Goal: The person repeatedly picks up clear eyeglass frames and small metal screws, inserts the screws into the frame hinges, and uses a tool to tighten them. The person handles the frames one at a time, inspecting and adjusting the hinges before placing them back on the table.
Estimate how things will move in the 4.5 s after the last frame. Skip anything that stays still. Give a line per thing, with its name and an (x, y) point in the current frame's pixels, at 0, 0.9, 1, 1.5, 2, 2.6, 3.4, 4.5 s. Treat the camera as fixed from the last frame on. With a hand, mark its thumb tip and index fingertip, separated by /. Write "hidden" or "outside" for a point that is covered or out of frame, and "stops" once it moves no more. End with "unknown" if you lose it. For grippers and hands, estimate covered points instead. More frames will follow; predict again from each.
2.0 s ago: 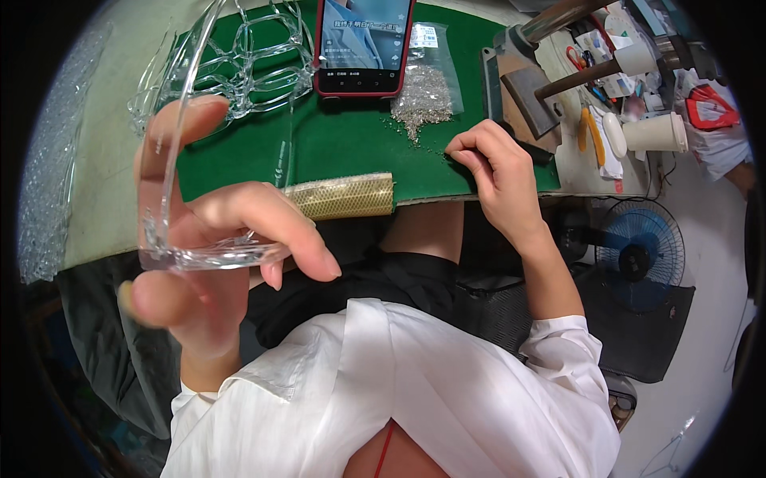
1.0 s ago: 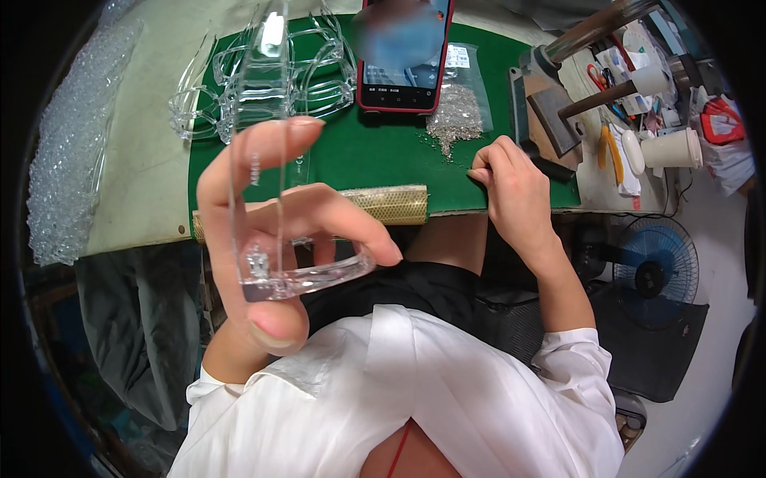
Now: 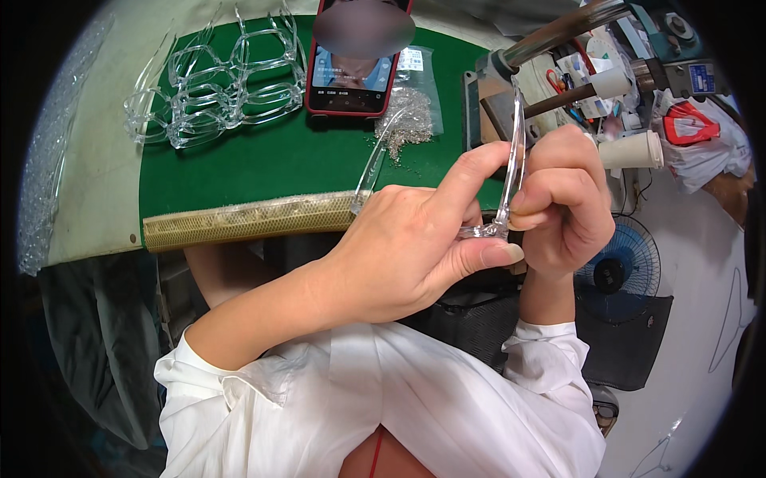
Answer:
clear eyeglass frame: (479, 221) (484, 219) (484, 217) (485, 213) (485, 195) (288, 226) (341, 206) (473, 236)
left hand: (513, 257)/(492, 148) (521, 251)/(495, 146) (521, 249)/(491, 144) (521, 245)/(493, 132) (521, 219)/(489, 119) (377, 247)/(297, 53) (325, 457)/(335, 41) (503, 280)/(494, 143)
right hand: (500, 219)/(519, 185) (511, 209)/(518, 181) (508, 208)/(521, 180) (521, 190)/(523, 169) (517, 185)/(522, 158) (431, 184)/(416, 157) (429, 171)/(441, 167) (490, 228)/(515, 200)

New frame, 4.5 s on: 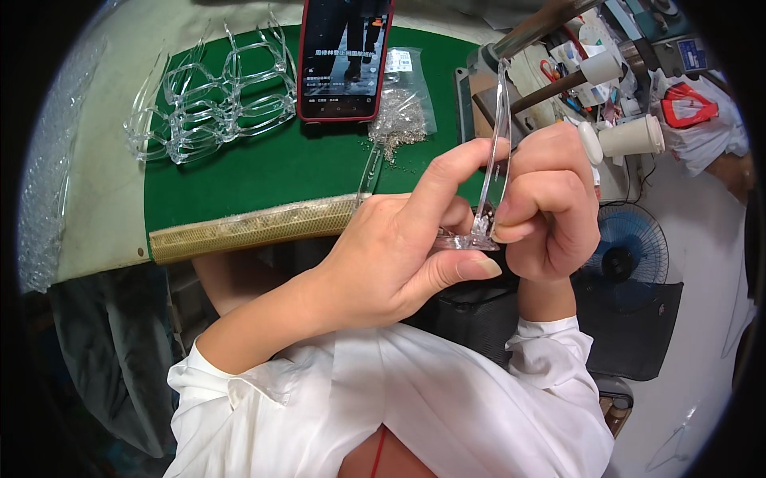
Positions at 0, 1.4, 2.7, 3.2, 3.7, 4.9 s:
clear eyeglass frame: (467, 233) (481, 227) (567, 90) (571, 81) (527, 103) (105, 173)
clear eyeglass frame: (225, 72) (225, 72) (225, 72) (225, 72) (225, 72) (137, 52)
left hand: (498, 276)/(483, 139) (511, 264)/(483, 154) (569, 121)/(546, 115) (574, 107)/(552, 105) (509, 116)/(505, 108) unknown
right hand: (482, 224)/(506, 195) (493, 230)/(511, 197) (606, 90)/(602, 89) unknown

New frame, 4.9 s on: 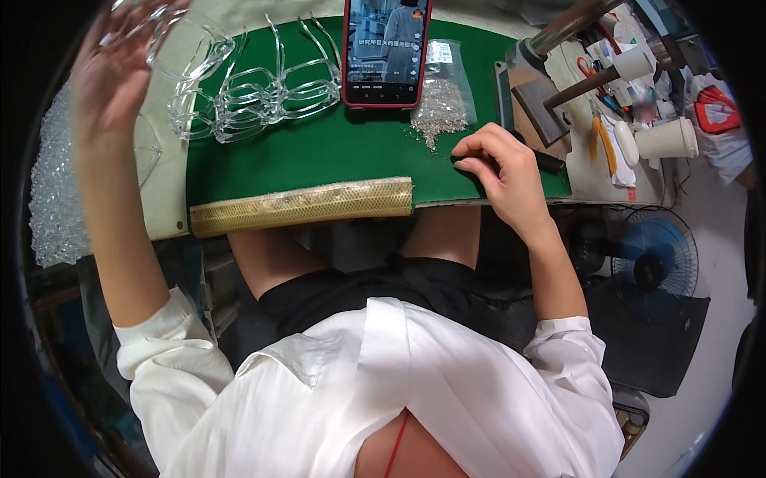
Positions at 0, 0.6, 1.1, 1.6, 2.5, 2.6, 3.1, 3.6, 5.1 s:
clear eyeglass frame: (174, 42) (284, 188) (293, 192) (297, 211) (514, 221) (515, 221) (515, 217) (517, 216) (519, 211)
right hand: (466, 162)/(466, 152) (445, 152)/(455, 146) (451, 156)/(456, 148) (456, 150)/(463, 150) (534, 218)/(551, 192) (535, 218)/(551, 192) (536, 209)/(548, 186) (536, 218)/(548, 184) (541, 220)/(551, 179)

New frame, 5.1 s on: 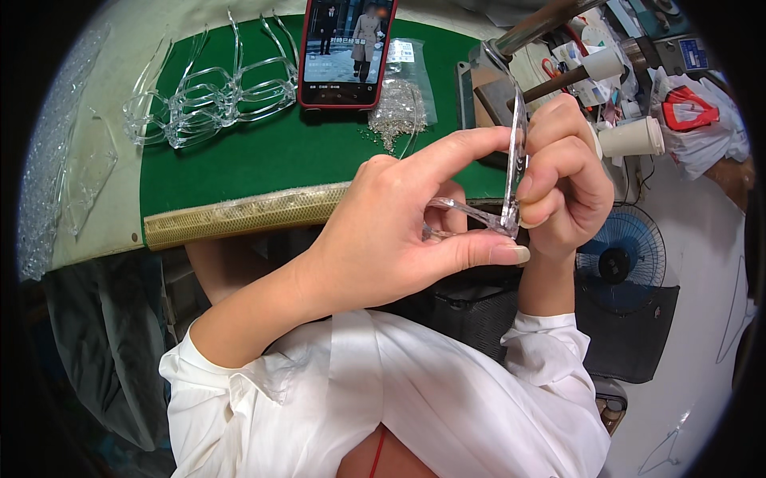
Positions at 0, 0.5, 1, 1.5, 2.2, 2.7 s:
clear eyeglass frame: (482, 213) (483, 213) (502, 175) (581, 93) (589, 72) (536, 86)
left hand: (498, 262)/(495, 140) (494, 260)/(496, 140) (492, 194)/(510, 86) (554, 118)/(565, 111) (574, 95)/(573, 91) (577, 111)/(584, 52)
right hand: (509, 222)/(518, 179) (504, 231)/(516, 177) (545, 158)/(519, 138) (625, 109)/(593, 84) unknown

